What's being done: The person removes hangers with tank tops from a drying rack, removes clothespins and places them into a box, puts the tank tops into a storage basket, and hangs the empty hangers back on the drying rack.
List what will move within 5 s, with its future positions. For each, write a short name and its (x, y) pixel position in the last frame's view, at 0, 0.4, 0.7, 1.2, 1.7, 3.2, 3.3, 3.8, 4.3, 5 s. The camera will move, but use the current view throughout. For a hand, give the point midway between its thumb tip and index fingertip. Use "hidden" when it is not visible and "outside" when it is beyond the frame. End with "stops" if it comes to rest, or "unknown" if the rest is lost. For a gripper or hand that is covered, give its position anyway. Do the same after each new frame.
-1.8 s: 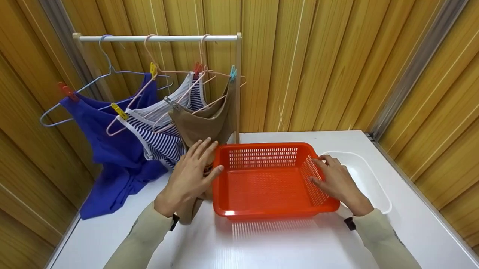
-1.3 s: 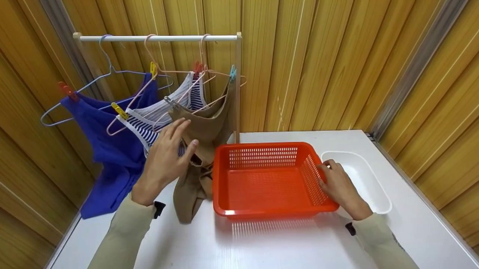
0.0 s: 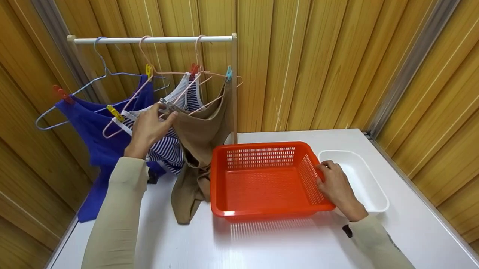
pink wire hanger: (200, 73) (200, 72) (200, 73) (198, 68) (193, 69) (177, 100) (178, 102) (186, 111) (204, 116) (233, 111)
brown tank top: (199, 143) (198, 142) (199, 143) (199, 140) (197, 141) (193, 160) (192, 161) (194, 168) (196, 168) (212, 162)
light blue clothespin: (229, 74) (229, 74) (228, 73) (226, 66) (223, 65) (214, 86) (214, 89) (224, 97) (243, 103) (271, 103)
gray clothespin: (166, 104) (166, 103) (166, 103) (162, 102) (157, 108) (137, 152) (136, 154) (142, 161) (158, 159) (186, 149)
left hand: (175, 113) (179, 113) (178, 113) (172, 113) (167, 119) (150, 158) (150, 161) (156, 168) (171, 169) (197, 158)

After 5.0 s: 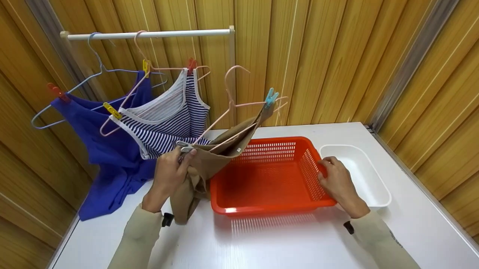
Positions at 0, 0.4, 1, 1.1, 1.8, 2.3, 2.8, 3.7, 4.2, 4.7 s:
pink wire hanger: (232, 107) (249, 112) (268, 113) (271, 113) (279, 129) (275, 139) stops
brown tank top: (210, 161) (222, 161) (235, 159) (236, 159) (242, 160) (242, 163) stops
light blue clothespin: (271, 98) (288, 106) (306, 110) (308, 111) (314, 131) (308, 142) stops
gray clothespin: (184, 146) (201, 145) (217, 140) (220, 141) (229, 152) (226, 161) stops
left hand: (196, 156) (208, 156) (226, 151) (228, 150) (235, 161) (233, 169) (232, 173) stops
right hand: (323, 170) (323, 170) (323, 170) (323, 170) (323, 170) (323, 170) (323, 170) (316, 140) stops

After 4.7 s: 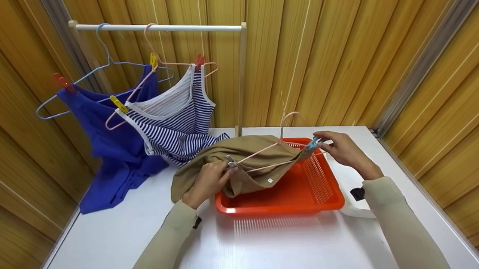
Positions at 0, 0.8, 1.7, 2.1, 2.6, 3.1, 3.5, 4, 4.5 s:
light blue clothespin: (314, 143) (313, 142) (347, 148) (345, 165) (342, 178) stops
right hand: (320, 144) (324, 142) (352, 149) (348, 166) (344, 178) (346, 168) (339, 151) (309, 148) (268, 155)

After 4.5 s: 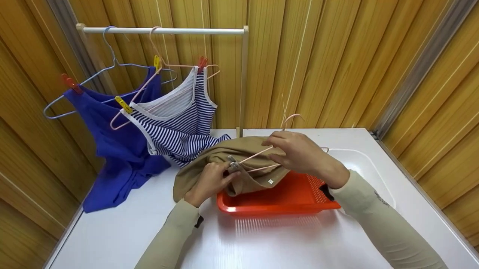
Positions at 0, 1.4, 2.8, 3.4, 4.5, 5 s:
brown tank top: (245, 164) (228, 150) (245, 164) stops
gray clothespin: (233, 162) (233, 162) (277, 149) (323, 141) (353, 168) (355, 176)
right hand: (269, 155) (235, 167) (278, 153) (324, 146) (353, 168) (355, 177)

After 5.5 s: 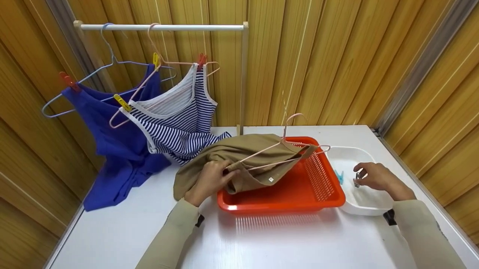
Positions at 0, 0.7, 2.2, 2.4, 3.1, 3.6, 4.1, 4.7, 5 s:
left hand: (238, 175) (239, 174) (240, 174) (240, 174) (232, 168) stops
right hand: (359, 180) (340, 157) (307, 148) (310, 148) (315, 150) (322, 148) (329, 146) (335, 146) (335, 149)

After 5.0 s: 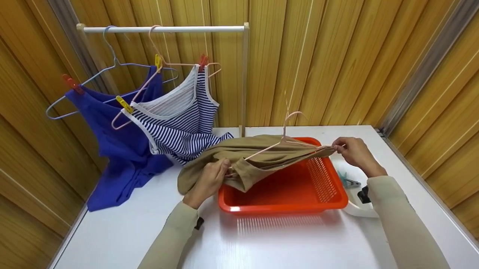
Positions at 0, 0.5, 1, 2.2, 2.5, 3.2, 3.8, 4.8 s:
brown tank top: (249, 161) (249, 162) (244, 162) (245, 163) (246, 163) (242, 159) stops
left hand: (230, 169) (232, 169) (231, 169) (239, 163) (245, 166) (226, 169) (213, 177) (222, 171)
right hand: (338, 149) (335, 156) (334, 156) (316, 152) (316, 153) (317, 154) (317, 154) (312, 154)

